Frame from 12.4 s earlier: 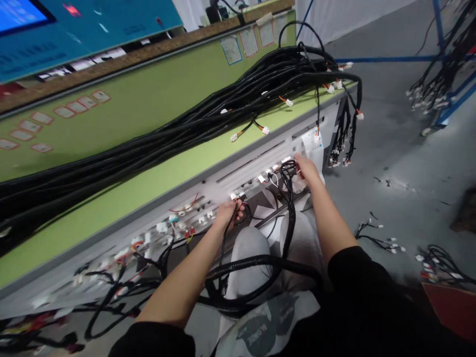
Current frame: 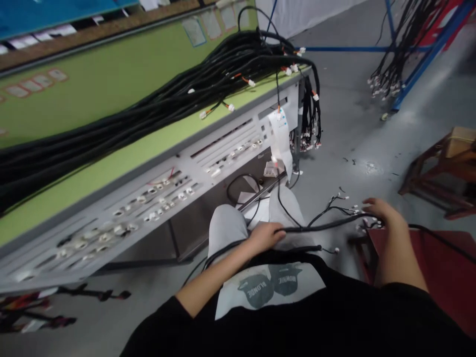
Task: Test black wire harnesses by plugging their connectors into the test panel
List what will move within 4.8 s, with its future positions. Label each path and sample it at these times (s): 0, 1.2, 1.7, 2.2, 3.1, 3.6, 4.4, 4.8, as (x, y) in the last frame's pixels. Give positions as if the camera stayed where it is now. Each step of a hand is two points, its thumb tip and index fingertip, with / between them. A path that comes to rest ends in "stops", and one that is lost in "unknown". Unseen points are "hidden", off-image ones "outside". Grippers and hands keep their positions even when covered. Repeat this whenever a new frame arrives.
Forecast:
black wire harness: (305, 229) (298, 230) (298, 230) (298, 230) (300, 235) (283, 239) (284, 240) (285, 235)
white label backing strip: (281, 139) (279, 137) (282, 138) (281, 138) (274, 146) stops
small white adhesive label: hidden hidden (290, 155) (289, 157) (323, 203) (286, 239) (280, 230) (279, 229)
left hand: (284, 233)/(284, 234) (291, 149)/(289, 146) (287, 141)/(288, 143) (287, 146)/(287, 147) (289, 242)/(289, 240) (273, 248)/(277, 242) (278, 243)/(273, 245) (276, 241)/(274, 232)
right hand: (364, 201)/(363, 200) (290, 154)/(289, 143) (294, 151)/(294, 147) (295, 154)/(295, 153) (334, 206)/(335, 207) (286, 234)/(287, 232) (279, 225)/(276, 225) (277, 222)/(273, 221)

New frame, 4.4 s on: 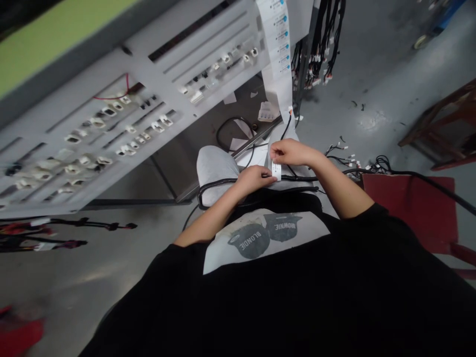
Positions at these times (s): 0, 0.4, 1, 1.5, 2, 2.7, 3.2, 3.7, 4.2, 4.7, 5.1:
black wire harness: (281, 178) (282, 175) (285, 175) (284, 169) (284, 171) (283, 171) (287, 176) (302, 181) (248, 183) stops
small white adhesive label: (277, 170) (275, 170) (277, 175) (276, 174) (272, 171) (273, 172) (278, 176) (311, 177) (301, 182) stops
black wire harness: hidden hidden hidden hidden hidden hidden hidden hidden outside outside (110, 77)
left hand: (276, 179)/(269, 182) (273, 178)/(270, 171) (280, 177)/(277, 174) (279, 170)/(277, 173) (284, 170)/(274, 178) (283, 169)/(285, 169) (289, 183)/(277, 186) (272, 199)/(272, 193) outside outside (87, 159)/(90, 145)
right hand: (278, 161)/(274, 161) (275, 160)/(270, 160) (293, 180)/(293, 175) (292, 173)/(291, 169) (292, 173)/(291, 173) (292, 174)/(292, 175) (295, 178)/(295, 180) (333, 184)/(329, 176) (313, 169)/(310, 167) (304, 139)/(304, 137) (125, 121)/(101, 109)

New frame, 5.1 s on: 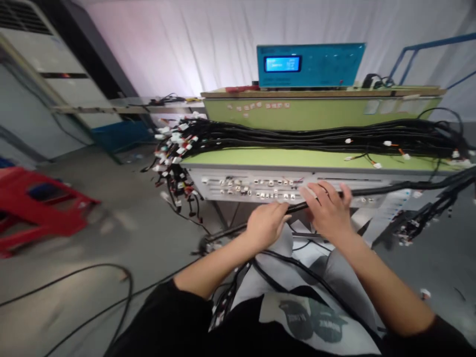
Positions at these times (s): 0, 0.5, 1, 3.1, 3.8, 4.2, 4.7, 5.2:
black wire harness: (327, 198) (352, 270) (337, 320) (304, 292) (299, 277) (284, 265) (288, 281) (275, 296)
left hand: (286, 213)/(287, 206) (258, 234)/(274, 240) (313, 276)/(313, 259) (288, 275)/(289, 272) unknown
right hand: (311, 210)/(307, 200) (378, 279)/(375, 271) (380, 325)/(374, 312) (292, 277)/(295, 263) (283, 256)/(289, 256) (282, 269)/(282, 269) (294, 286)/(294, 289) (268, 251)/(264, 233)

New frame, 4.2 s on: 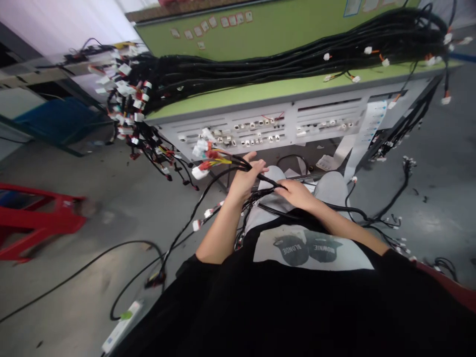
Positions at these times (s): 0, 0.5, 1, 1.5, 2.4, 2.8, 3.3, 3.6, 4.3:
black wire harness: (277, 185) (283, 201) (273, 206) (285, 201) (298, 192) (295, 189) (293, 185) (293, 184) (286, 186)
left hand: (263, 163)/(259, 156) (277, 177)/(273, 173) unknown
right hand: (275, 189)/(276, 191) (288, 202)/(288, 205) (260, 177)/(253, 164) (235, 121)/(213, 110) (321, 126)/(320, 133) (312, 134)/(303, 146) (303, 132)/(299, 145) (302, 129)/(298, 142) (293, 190)/(290, 186)

